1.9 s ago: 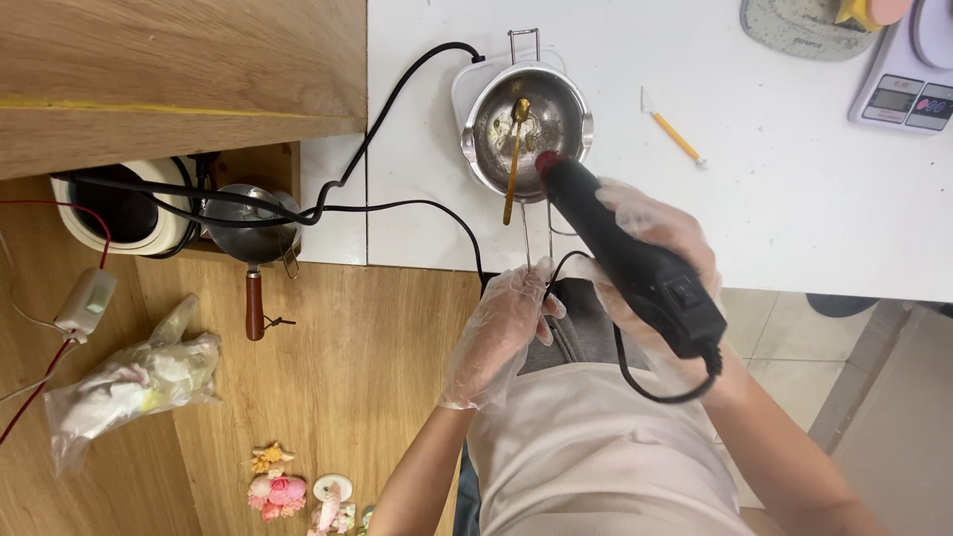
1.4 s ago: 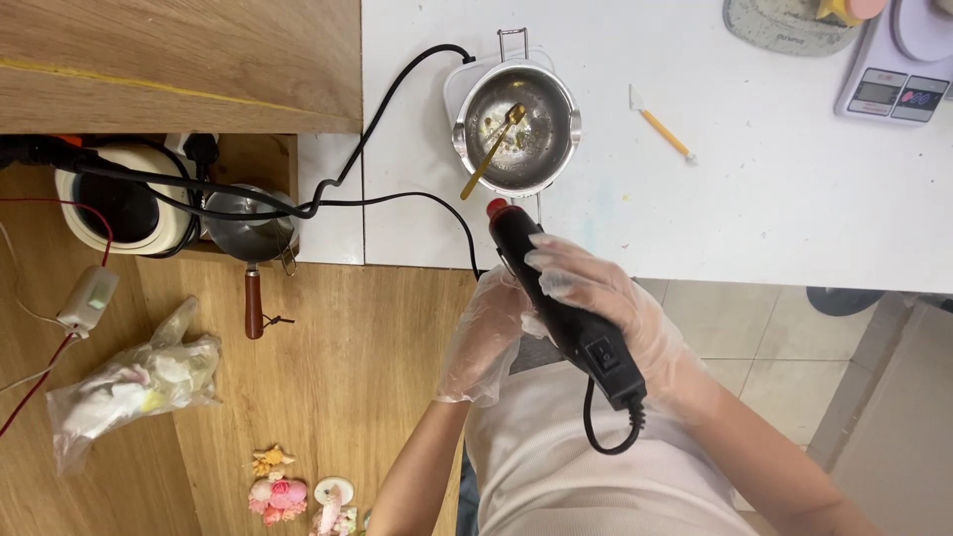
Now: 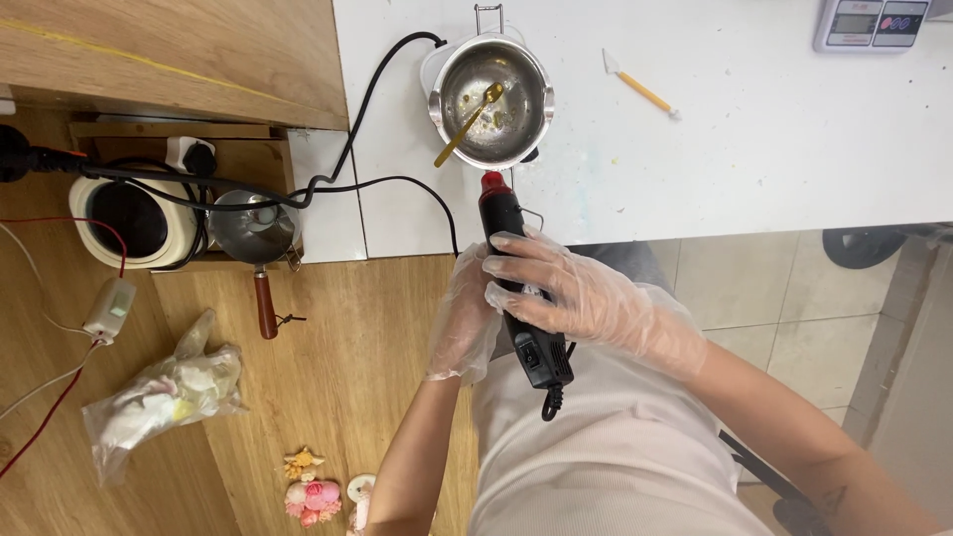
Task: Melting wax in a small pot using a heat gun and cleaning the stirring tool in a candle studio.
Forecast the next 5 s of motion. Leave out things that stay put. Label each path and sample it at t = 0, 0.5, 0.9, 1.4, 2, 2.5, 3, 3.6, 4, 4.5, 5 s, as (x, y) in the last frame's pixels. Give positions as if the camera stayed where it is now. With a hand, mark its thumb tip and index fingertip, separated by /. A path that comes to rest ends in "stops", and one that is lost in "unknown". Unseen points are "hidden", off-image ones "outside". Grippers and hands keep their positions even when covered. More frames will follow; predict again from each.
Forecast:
black heat gun with red nozzle: (521, 286) (512, 282) (511, 290) (515, 282) (529, 277) (531, 279) (545, 265) (553, 263) (568, 250) (540, 282) (525, 298)
left hand: (515, 269)/(514, 246) (501, 263)/(512, 246) (491, 256)/(505, 252) (494, 250)/(502, 266) (468, 236)/(490, 252) (465, 238)/(488, 252) (465, 241)/(488, 250) (465, 240)/(489, 252) (467, 242)/(490, 253) (474, 242)/(495, 258) (475, 242)/(500, 264)
right hand: (518, 306)/(502, 294) (512, 308)/(484, 299) (515, 313)/(488, 307) (523, 313)/(497, 307) (533, 304)/(514, 301) (541, 304)/(519, 305) (552, 291)/(527, 293) (559, 292)/(538, 292) (566, 291)/(544, 268) (539, 314)/(524, 292) (532, 327)/(505, 319)

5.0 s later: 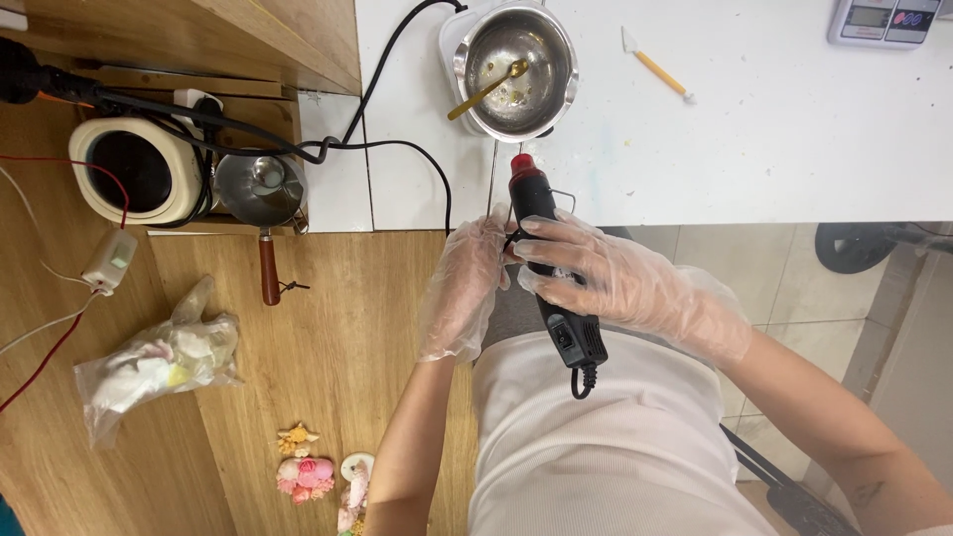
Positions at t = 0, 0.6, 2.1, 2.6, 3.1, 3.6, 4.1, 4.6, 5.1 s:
black heat gun with red nozzle: (554, 265) (549, 261) (530, 265) (527, 264) (524, 265) (526, 266) (522, 257) (521, 263) (532, 264)
left hand: (500, 209)/(522, 235) (496, 212)/(517, 232) (509, 245)/(516, 238) (511, 251)/(513, 238) (516, 256)/(516, 231) (518, 256)/(519, 238) (514, 252)/(515, 228) (518, 258)/(517, 234) (506, 235)/(522, 229)
right hand: (557, 297)/(535, 283) (547, 296)/(529, 284) (531, 299)/(503, 286) (529, 294)/(498, 281) (527, 298)/(496, 287) (523, 298)/(496, 283) (525, 295)/(496, 280) (525, 297)/(497, 290) (538, 296)/(506, 286)

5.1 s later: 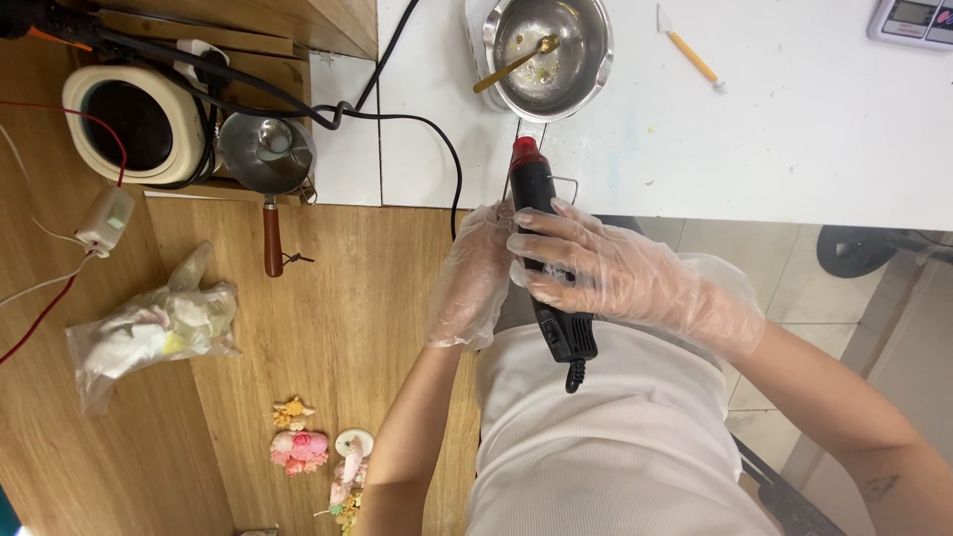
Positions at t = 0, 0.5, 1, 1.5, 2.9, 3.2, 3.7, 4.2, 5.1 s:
black heat gun with red nozzle: (548, 253) (544, 247) (540, 242) (539, 239) (624, 178) (618, 168) (624, 169) (677, 171) (584, 245)
left hand: (520, 221)/(536, 216) (513, 224)/(525, 218) (516, 223)/(530, 219) (520, 235)/(525, 218) (526, 182)/(545, 224) (528, 180)/(546, 220) (527, 178)/(547, 220) (527, 181)/(548, 220) (534, 203)/(544, 227)
right hand: (550, 286)/(521, 275) (551, 279)/(521, 272) (541, 280)/(513, 274) (541, 274)/(508, 264) (671, 172)/(642, 177) (665, 161)/(635, 171) (664, 164)/(643, 167) (660, 168)/(716, 135) (547, 269)/(563, 237)

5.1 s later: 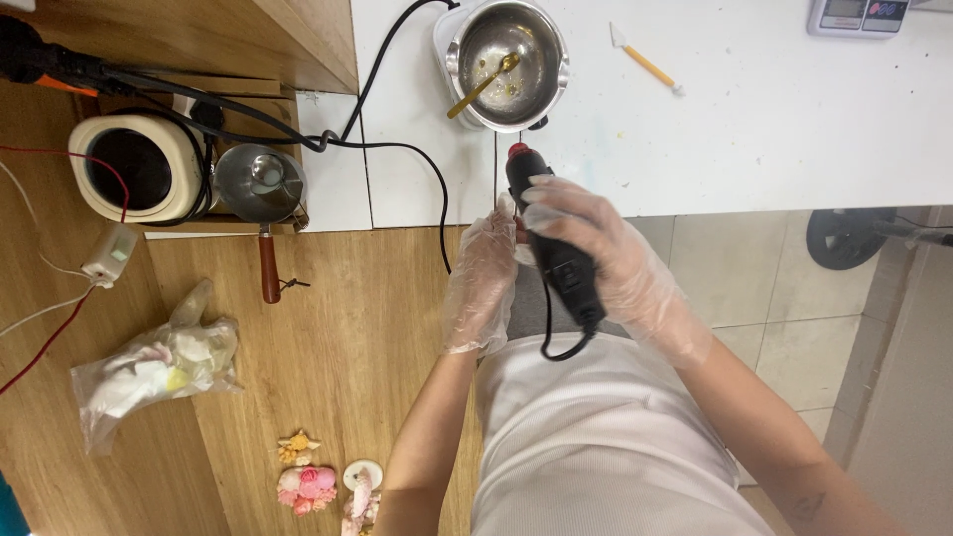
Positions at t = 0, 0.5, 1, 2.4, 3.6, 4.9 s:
black heat gun with red nozzle: (555, 238) (667, 85) outside (590, 191) (632, 38) (607, 40)
left hand: (513, 211)/(526, 234) (504, 199)/(531, 229) (488, 185)/(514, 219) (483, 201)/(512, 231) (490, 203)/(518, 235) (497, 203)/(524, 237)
right hand: (525, 266)/(533, 230) (618, 95)/(682, 34) (579, 28)/outside (581, 226)/(578, 176) (592, 62)/(623, 13) (570, 68)/outside

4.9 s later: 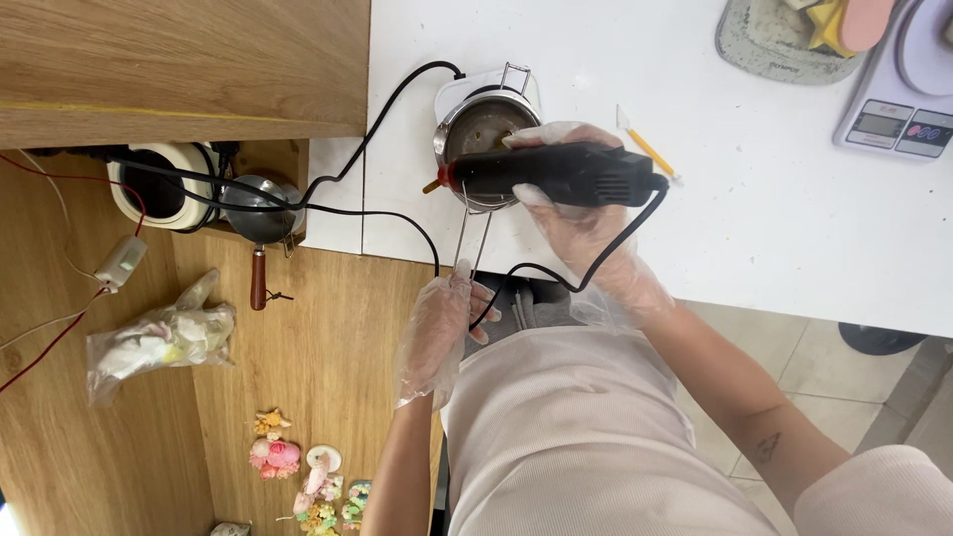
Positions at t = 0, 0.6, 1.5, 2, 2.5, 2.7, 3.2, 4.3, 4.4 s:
black heat gun with red nozzle: (551, 174) (536, 183) (552, 161) (555, 151) (490, 233) (488, 220) (489, 211) (501, 200) (493, 208)
steel melting pot with wire handle: (491, 149) (491, 143) (493, 145) (491, 144) (488, 140) (489, 136) (492, 134) (498, 133) (500, 129)
left hand: (463, 267)/(484, 300) (465, 263)/(486, 296) (469, 266)/(488, 297) (469, 261)/(485, 293) (467, 263)/(486, 296) (468, 262)/(489, 293) (482, 269)/(498, 280) (488, 266)/(499, 281) (483, 261)/(506, 285)
right hand: (518, 188)/(558, 140) (502, 202)/(542, 149) (522, 171)/(559, 123) (531, 154)/(579, 114) (477, 248)/(472, 228) (484, 235)/(464, 219) (498, 224)/(461, 222) (518, 217)/(475, 196) (510, 222)/(466, 202)

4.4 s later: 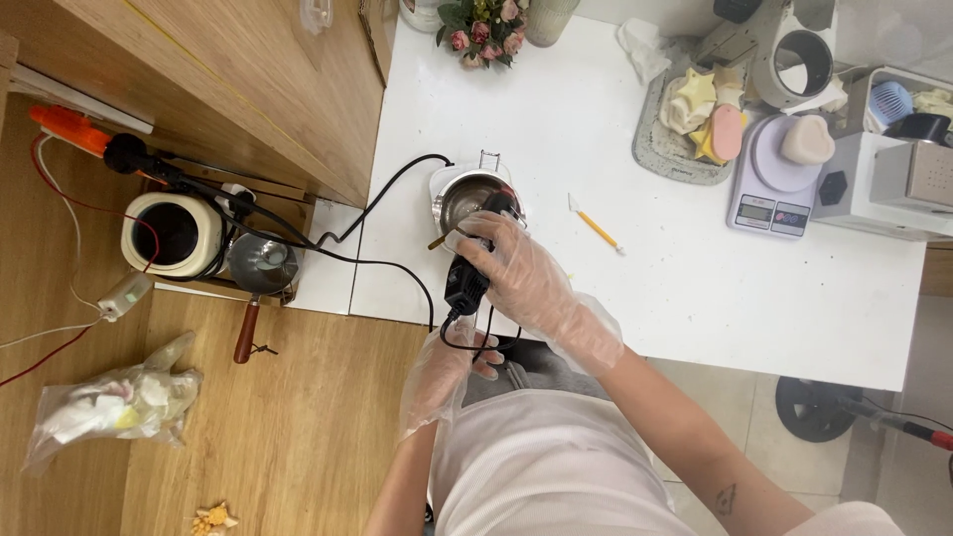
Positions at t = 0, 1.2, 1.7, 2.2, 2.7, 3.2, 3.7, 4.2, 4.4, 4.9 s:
black heat gun with red nozzle: (479, 256) (531, 178) (516, 163) (524, 178) (545, 186) (543, 196) (562, 206) (563, 202) (572, 205) (543, 244)
steel melting pot with wire handle: (478, 210) (475, 223) (470, 222) (476, 217) (484, 217) (490, 219) (494, 221) (485, 220) (485, 214) (492, 218)
left hand: (467, 317)/(488, 342) (474, 315)/(497, 348) (465, 310)/(489, 343) (469, 313)/(493, 343) (468, 316)/(494, 346) (461, 318)/(484, 348) (459, 337)/(482, 344) (431, 313)/(460, 318) (438, 308)/(462, 309) (441, 304)/(448, 310)
right hand: (492, 271)/(459, 248) (509, 194)/(518, 156) (497, 186)/(498, 149) (498, 202)/(507, 162) (516, 210)/(531, 164) (519, 223)/(531, 167) (531, 235)/(549, 185) (533, 223)/(567, 177) (561, 210)/(585, 174) (566, 228)/(576, 186)

